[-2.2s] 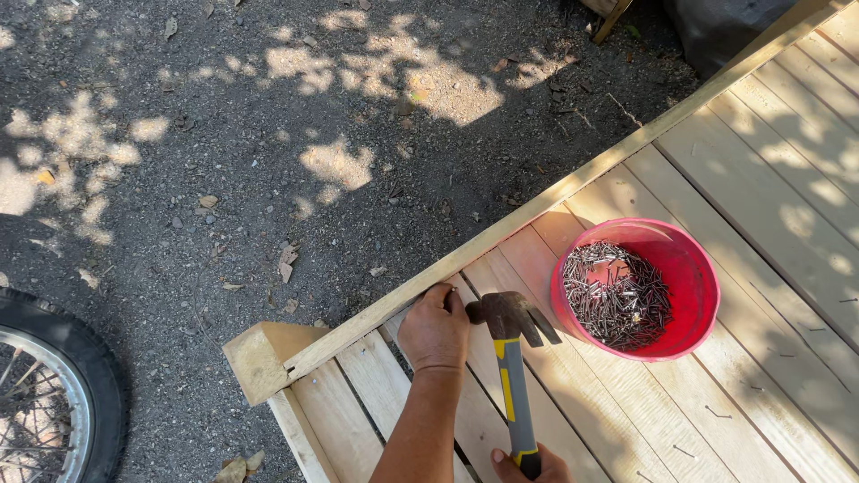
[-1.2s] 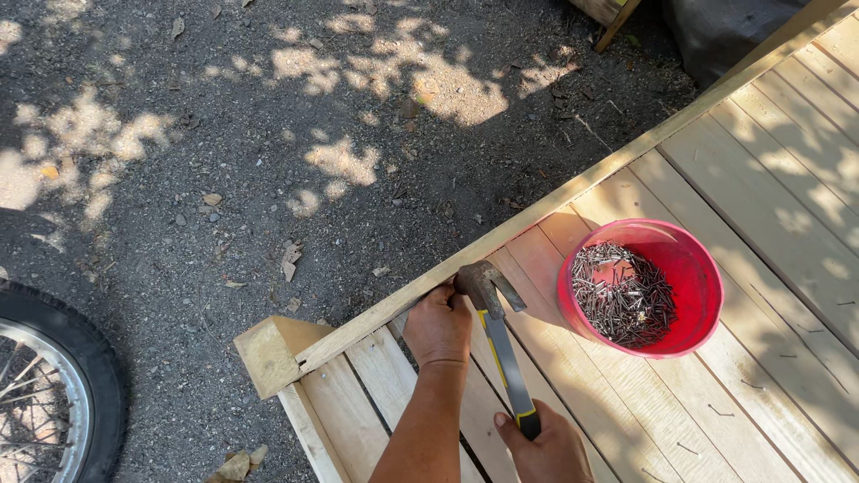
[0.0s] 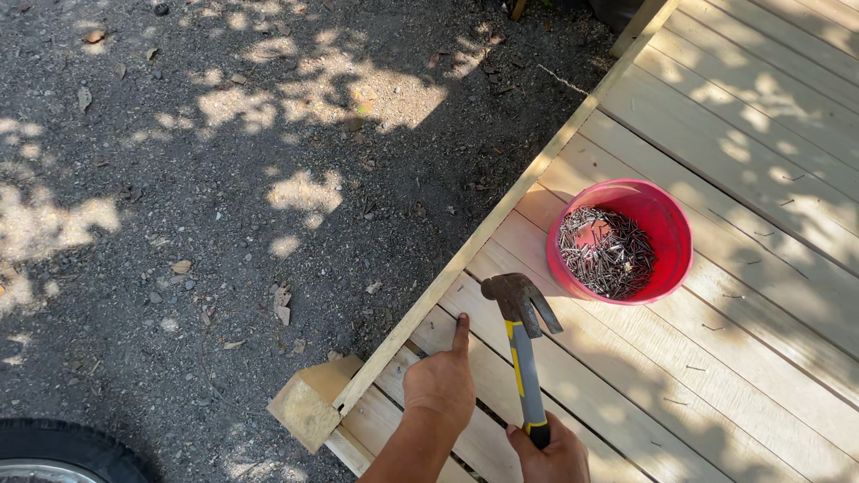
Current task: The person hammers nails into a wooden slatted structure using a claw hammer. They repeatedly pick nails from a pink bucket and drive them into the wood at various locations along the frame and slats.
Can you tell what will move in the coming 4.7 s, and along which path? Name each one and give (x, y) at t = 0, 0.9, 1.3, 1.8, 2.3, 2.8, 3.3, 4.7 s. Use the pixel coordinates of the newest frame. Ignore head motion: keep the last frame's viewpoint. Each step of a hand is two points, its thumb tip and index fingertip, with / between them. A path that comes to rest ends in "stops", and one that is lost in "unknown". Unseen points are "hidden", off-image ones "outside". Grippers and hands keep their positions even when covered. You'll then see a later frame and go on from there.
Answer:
claw hammer with gray and yellow handle: (522, 356) (498, 357) (508, 359) (506, 355) (512, 350) (498, 354) (551, 321) (530, 297)
left hand: (460, 387)/(452, 315) (458, 391)/(452, 320) (453, 392)/(453, 321) (447, 401)/(445, 333) (452, 379)/(446, 327) (452, 361)/(448, 349) (526, 271)/(521, 279) (603, 284)/(603, 269)
right hand: (510, 428)/(526, 428) (488, 426)/(504, 420) (493, 434)/(509, 443) (489, 434)/(506, 449) (487, 429)/(499, 442) (490, 430)/(504, 441) (565, 379)/(580, 388) (557, 364)/(565, 365)

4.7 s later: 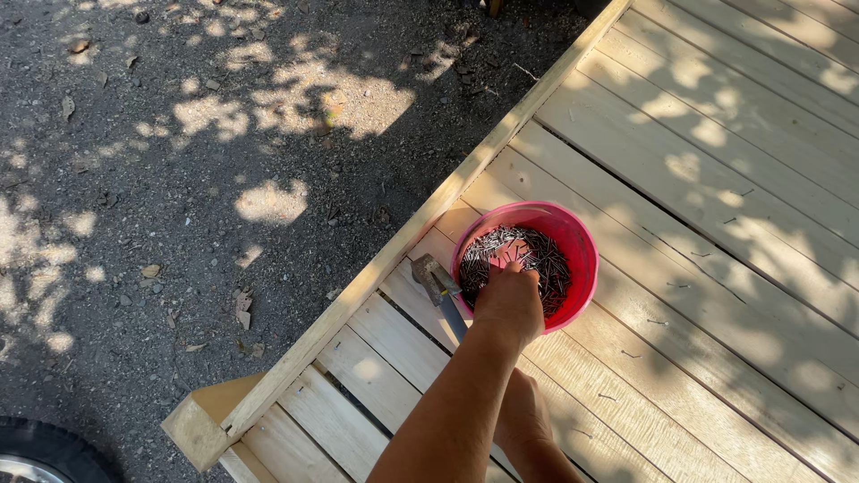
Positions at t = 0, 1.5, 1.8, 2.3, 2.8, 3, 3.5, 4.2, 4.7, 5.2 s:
claw hammer with gray and yellow handle: (451, 315) (452, 323) (494, 361) (514, 323) (518, 313) (518, 308) (520, 308) (504, 321) (481, 328) (465, 323)
small metal nail: hidden hidden hidden (401, 320) (393, 316) (401, 304) (400, 272) (405, 268) (408, 269) hidden
left hand: (527, 303)/(529, 288) (544, 280)/(546, 281) (547, 271)/(551, 274) (413, 316)/(411, 315) (403, 310)/(403, 308) (409, 301)/(410, 297) (403, 276)/(401, 270) stops
right hand: (470, 386)/(483, 386) (472, 386)/(487, 395) (488, 389)/(514, 410) (490, 369)/(504, 400) (500, 364)/(518, 392) (501, 361)/(522, 388) (505, 363)/(521, 384) (493, 383)/(507, 400) (472, 393)/(492, 407) (455, 386)/(477, 407)

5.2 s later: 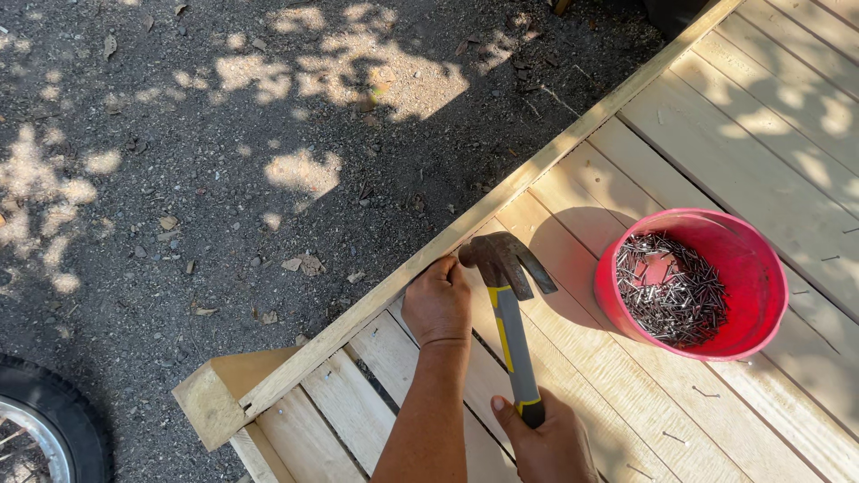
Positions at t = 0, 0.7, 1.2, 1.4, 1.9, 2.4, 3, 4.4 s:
claw hammer with gray and yellow handle: (511, 330) (528, 338) (511, 340) (502, 362) (486, 355) (472, 345) stops
left hand: (452, 263)/(454, 262) (451, 347)/(449, 289) (451, 334)/(460, 302) (411, 286)/(410, 252) (419, 285)/(424, 248) stops
right hand: (494, 398)/(515, 425) (499, 403)/(515, 432) (471, 397)/(482, 430) (449, 410)/(454, 440) (433, 401)/(439, 435) (429, 396)/(433, 426) (432, 389)/(436, 415) (438, 403)/(447, 437)

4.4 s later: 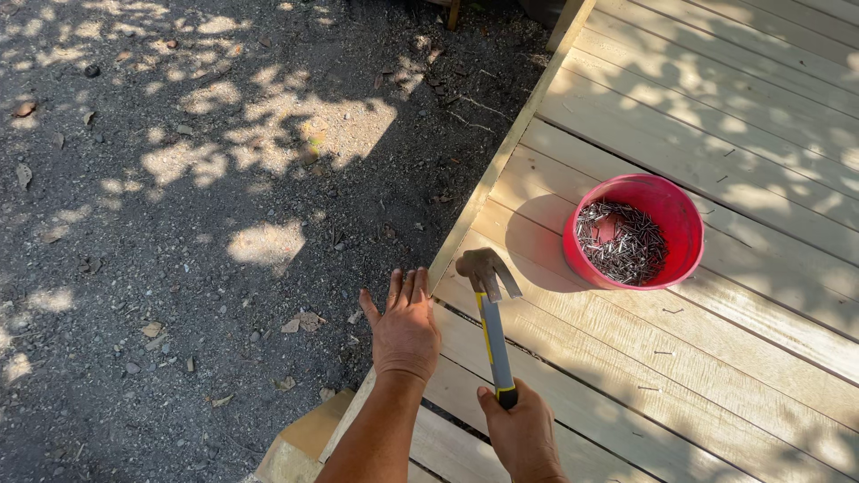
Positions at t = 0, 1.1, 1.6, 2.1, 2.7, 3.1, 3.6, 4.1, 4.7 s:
claw hammer with gray and yellow handle: (493, 333) (736, 349) outside outside outside outside outside outside outside
pink bucket of nails: (634, 232) (631, 238) (730, 211) outside outside outside outside outside outside
left hand: (426, 300)/(420, 267) (587, 274)/(572, 265) (662, 268)/(629, 235) (844, 338)/(812, 302) outside outside outside outside outside
right hand: (479, 389)/(496, 413) (695, 392)/(697, 422) (828, 412)/(822, 433) outside outside outside outside outside outside

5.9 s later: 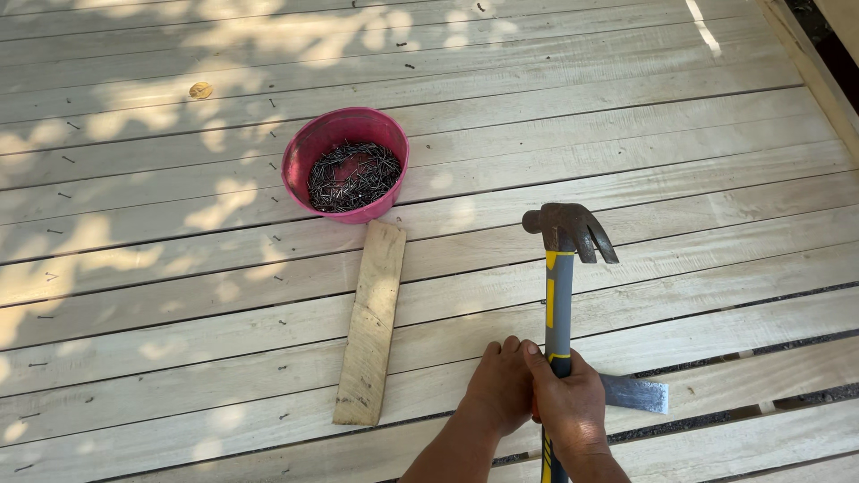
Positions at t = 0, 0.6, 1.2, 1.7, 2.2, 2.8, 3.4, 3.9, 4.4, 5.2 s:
claw hammer with gray and yellow handle: (558, 301) (488, 277) (487, 258) (518, 249) (542, 249) (538, 286) (586, 321) (577, 365) (564, 406) (586, 455)
pink bucket of nails: (346, 165) (346, 165) (348, 167) (389, 150) (482, 213) (421, 253) (423, 266) stops
chisel with yellow handle: (611, 390) (351, 286) (313, 318) stops
small metal nail: hidden hidden hidden hidden hidden hidden hidden hidden (431, 286) (502, 451)
left hand: (530, 394)/(523, 379) (339, 324)/(326, 288) (367, 226)/(368, 213) (421, 202)/(425, 200) (496, 290)/(495, 282) (440, 286)/(429, 266) (456, 288)/(456, 283) (442, 290)/(440, 282) (437, 289)/(438, 278) (513, 454)/(515, 451)
right hand: (526, 346)/(534, 373) (460, 327)/(476, 358) (458, 304)/(471, 336) (485, 291)/(495, 322) (501, 293)/(506, 322) (513, 336)/(525, 365) (571, 374)/(584, 404) (564, 423)/(574, 448) (553, 459)/outside outside

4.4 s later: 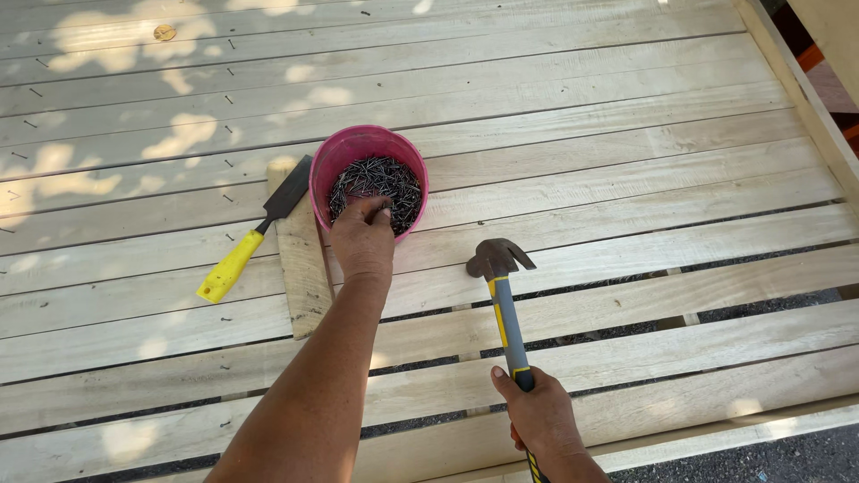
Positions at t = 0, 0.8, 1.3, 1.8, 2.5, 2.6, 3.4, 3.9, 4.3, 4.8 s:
claw hammer with gray and yellow handle: (507, 322) (531, 372) (536, 402) (540, 437) (538, 438) (538, 437) (537, 438) (546, 447) (547, 464) (559, 462)
small metal nail: (380, 208) (451, 372) (466, 406) (465, 418) hidden hidden (480, 416) stops
left hand: (386, 210)/(387, 200) (462, 373)/(464, 371) (478, 406)/(474, 402) (465, 420)/(465, 409) (451, 422)/(454, 397) (442, 416)/(446, 392) (480, 414)/(482, 412) (482, 418)/(483, 416) (478, 416)/(482, 414) (468, 428)/(467, 397)
right hand: (495, 369)/(507, 401) (524, 432)/(543, 458) (537, 467)/outside outside outside outside outside outside outside outside

